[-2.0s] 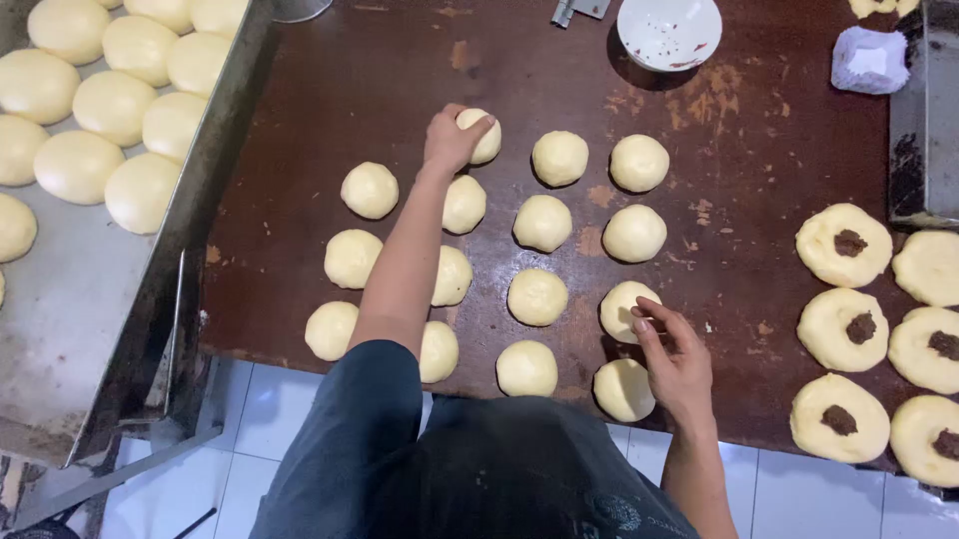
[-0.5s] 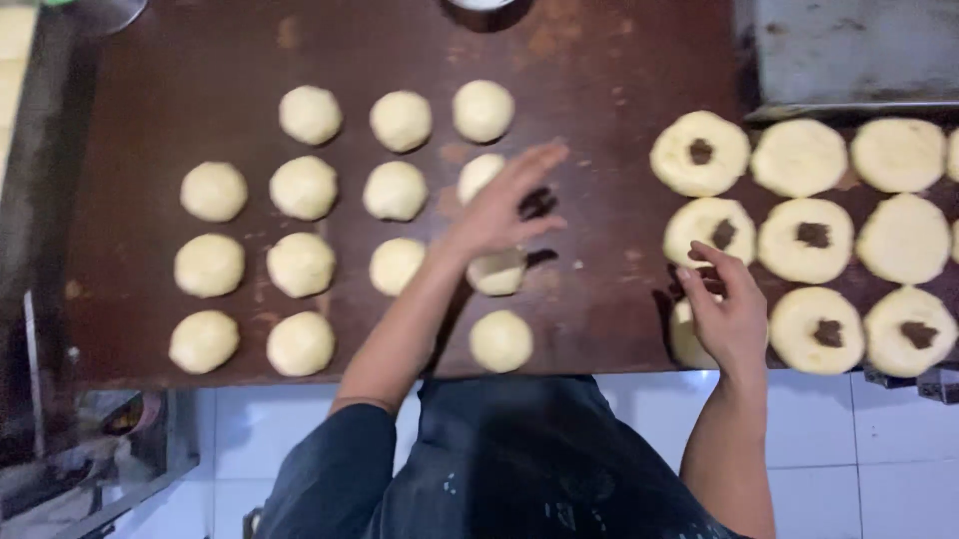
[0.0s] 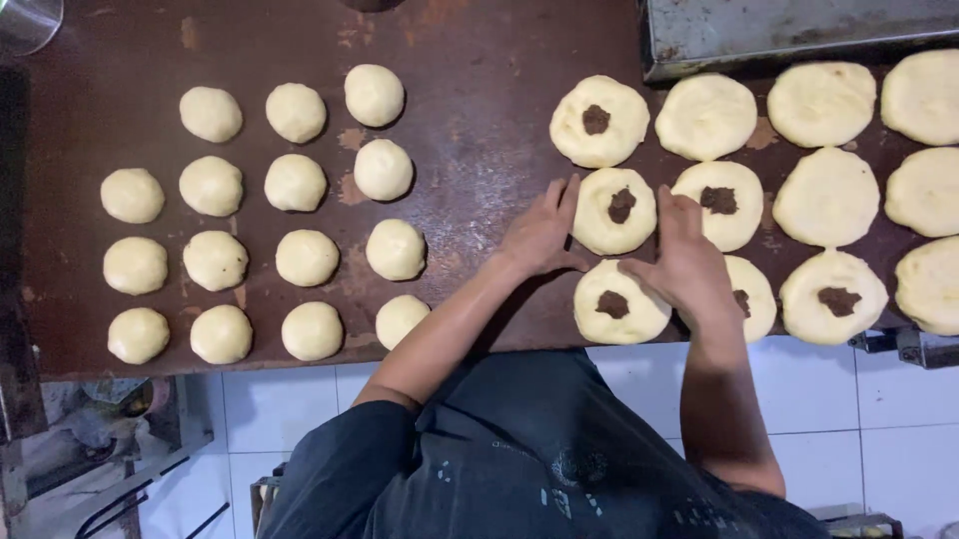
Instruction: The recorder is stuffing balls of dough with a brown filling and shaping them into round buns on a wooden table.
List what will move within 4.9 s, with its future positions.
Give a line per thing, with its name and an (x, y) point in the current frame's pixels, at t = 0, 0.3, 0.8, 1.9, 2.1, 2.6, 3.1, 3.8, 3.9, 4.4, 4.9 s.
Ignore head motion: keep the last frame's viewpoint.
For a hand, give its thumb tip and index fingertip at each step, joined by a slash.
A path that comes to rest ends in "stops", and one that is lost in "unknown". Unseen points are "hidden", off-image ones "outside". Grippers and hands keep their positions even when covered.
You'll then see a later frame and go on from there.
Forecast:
dough piece with brown filling: (614, 211) (620, 209) (551, 253) (421, 296) (412, 303) (421, 284) (430, 285) (433, 278) (432, 275) (435, 287) (433, 266)
left hand: (588, 270)/(575, 175) (598, 266)/(593, 176) (545, 278)/(546, 231) (424, 259)/(461, 252) (381, 254)/(456, 244) (421, 252)/(436, 229) (418, 236)/(465, 239) (412, 236)/(456, 242) (433, 243)/(442, 235) (372, 249)/(441, 221) (439, 246)/(447, 217)
right hand: (620, 269)/(666, 187) (613, 263)/(651, 168) (556, 273)/(566, 238) (425, 315)/(426, 262) (442, 293)/(446, 274) (424, 300)/(461, 215) (443, 301)/(447, 259) (435, 297)/(456, 264) (438, 283)/(455, 267) (463, 272)/(468, 262) (451, 271)/(454, 243)

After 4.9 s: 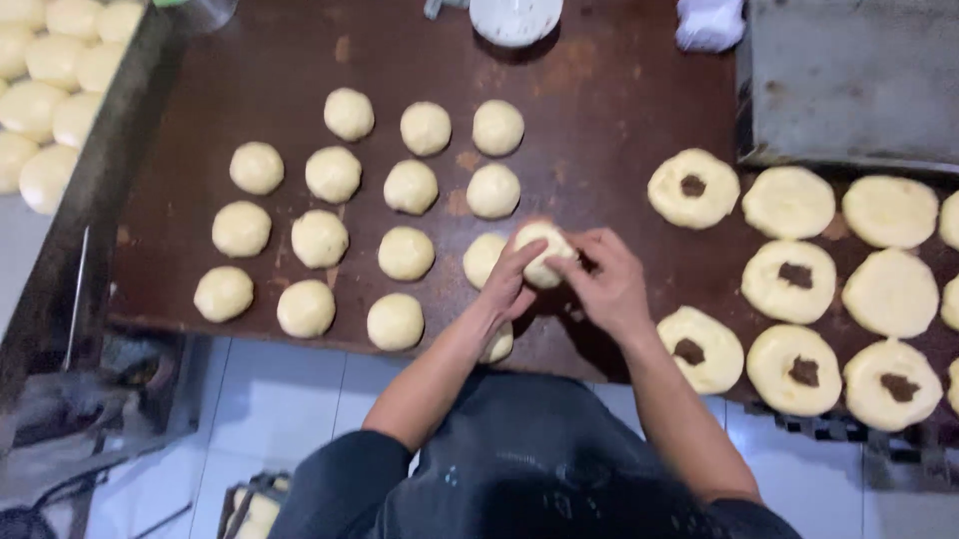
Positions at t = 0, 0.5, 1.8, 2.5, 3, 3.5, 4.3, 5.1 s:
dough piece with brown filling: (542, 253) (542, 255) (548, 270) (581, 252) (556, 248) (329, 145) (311, 110) (293, 113)
left hand: (538, 244)/(544, 223) (536, 250)/(542, 227) (519, 244)/(566, 245) (514, 240)/(575, 226) (535, 249)/(498, 213) (300, 129)/(307, 121) (327, 124)/(302, 80) (654, 353)/(680, 265)
right hand: (554, 262)/(559, 240) (547, 269)/(566, 235) (563, 269)/(559, 252) (611, 251)/(637, 209) (583, 223)/(575, 209) (488, 189)/(527, 149) (650, 300)/(677, 286) (698, 380)/(770, 316)

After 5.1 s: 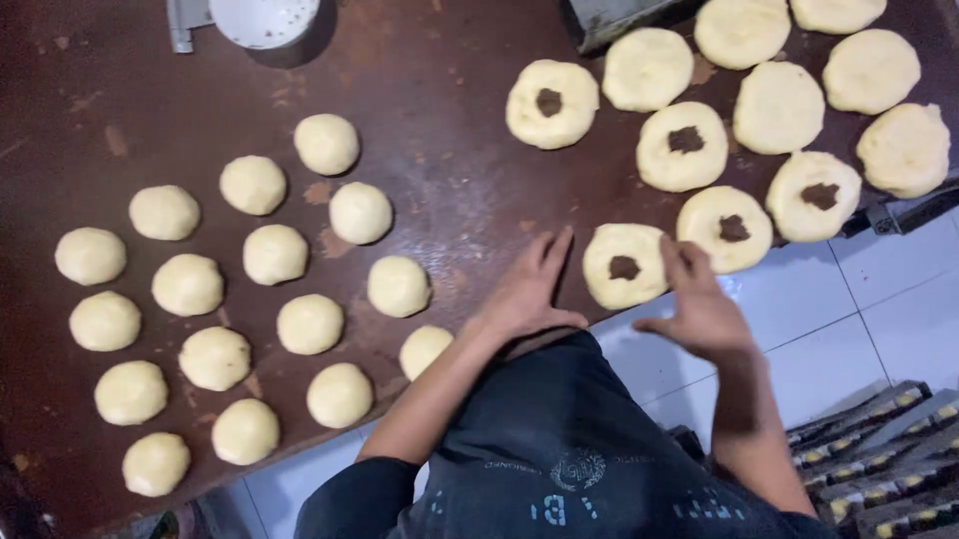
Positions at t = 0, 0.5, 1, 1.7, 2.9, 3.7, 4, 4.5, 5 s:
dough piece with brown filling: (626, 266) (631, 273) (592, 271) (487, 312) (469, 302) (474, 300) (492, 301) (496, 283) (495, 296)
left hand: (585, 325)/(565, 228) (620, 305)/(618, 245) (585, 292)/(579, 271) (466, 284)/(499, 275) (438, 282)/(457, 253) (474, 279)/(469, 255) (448, 273)/(509, 269) (429, 267)/(498, 232) (468, 287)/(481, 250)
right hand: (636, 319)/(668, 232) (641, 303)/(644, 241) (603, 293)/(601, 266) (484, 343)/(476, 280) (478, 307)/(477, 283) (486, 299)/(486, 263) (505, 286)/(498, 274) (516, 263)/(518, 254) (513, 296)/(507, 266)

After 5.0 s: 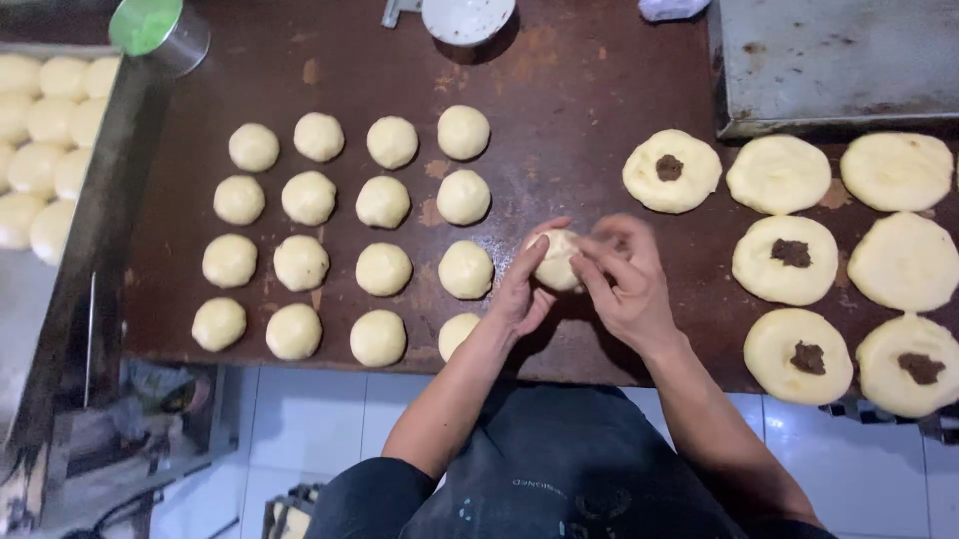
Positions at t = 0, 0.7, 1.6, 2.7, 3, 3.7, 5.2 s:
dough piece with brown filling: (557, 259) (458, 239) (205, 118) (191, 115) stops
dough piece with brown filling: (671, 171) (671, 171) (671, 171) (671, 171) (671, 171) (671, 135) (325, 304)
left hand: (538, 244)/(563, 224) (443, 227)/(452, 212) (234, 131)/(193, 93) (269, 91)/(188, 54) (545, 203)/(525, 96) (646, 164)/(673, 102) (279, 273)/(342, 262)
right hand: (574, 263)/(581, 236) (451, 247)/(459, 218) (487, 253)/(516, 217) (597, 286)/(621, 266) (648, 251)/(703, 218) (664, 178)/(703, 120) (337, 292)/(346, 281)

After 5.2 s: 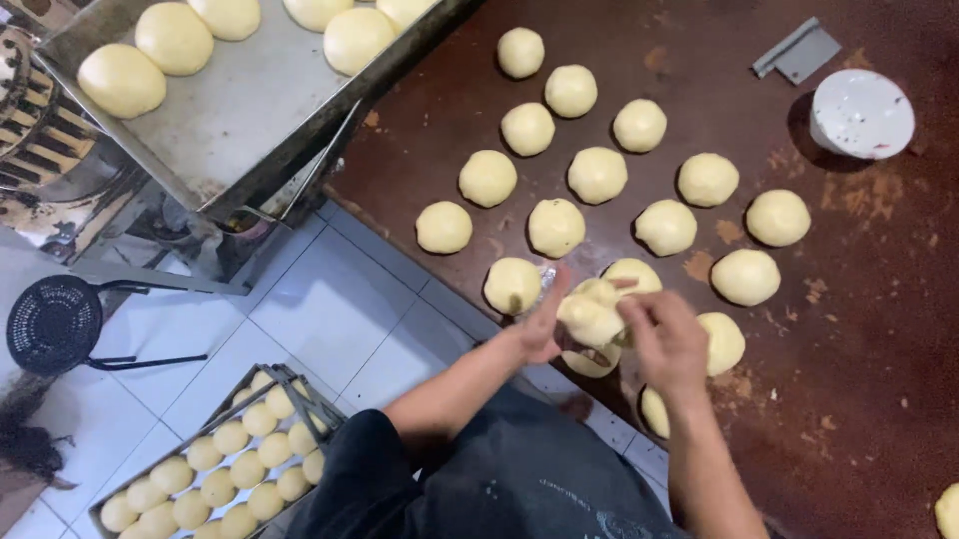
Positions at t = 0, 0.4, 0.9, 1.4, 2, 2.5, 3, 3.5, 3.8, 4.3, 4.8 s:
dough piece with brown filling: (590, 313) (552, 264) (570, 303) (564, 293) (582, 277) (600, 287) (567, 281) (462, 197) (429, 60) (442, 80) (454, 77)
left hand: (568, 263)/(624, 283) (547, 241)/(568, 233) (511, 271)/(581, 266) (540, 260)/(554, 238) (527, 245)/(571, 233) (543, 264)/(595, 232) (535, 254)/(584, 228) (457, 185)/(486, 169) (467, 92)/(461, 25) (474, 102)/(444, 57) (483, 86)/(461, 65)
right hand: (618, 312)/(627, 305) (552, 282)/(567, 254) (616, 286)/(623, 287) (583, 287)/(588, 278) (598, 273)/(602, 259) (607, 285)/(608, 271) (586, 273)/(588, 262) (493, 223)/(496, 208) (566, 199)/(614, 147) (655, 298)/(696, 279) (638, 309)/(663, 290)

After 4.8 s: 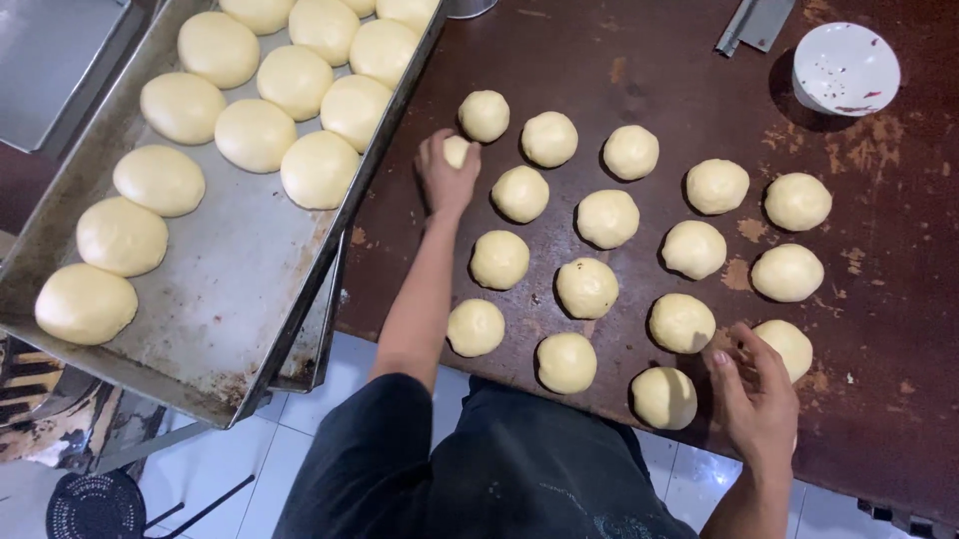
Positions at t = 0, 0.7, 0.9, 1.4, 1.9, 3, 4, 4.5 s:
dough piece with brown filling: (456, 153) (464, 165) (449, 170) (456, 171) (449, 173) (503, 173) stops
dough piece with brown filling: outside outside outside outside outside outside outside (931, 403)
left hand: (480, 147)/(450, 130) (488, 169)/(459, 143) (473, 173)/(433, 141) (467, 141)/(458, 129) (446, 169)/(433, 139) (924, 395)/(921, 335) outside (878, 325)/(934, 357)
right hand: (722, 357)/(740, 330) (716, 372)/(733, 346) (717, 371)/(733, 343) (712, 371)/(726, 342) (763, 408)/(780, 383) outside outside outside

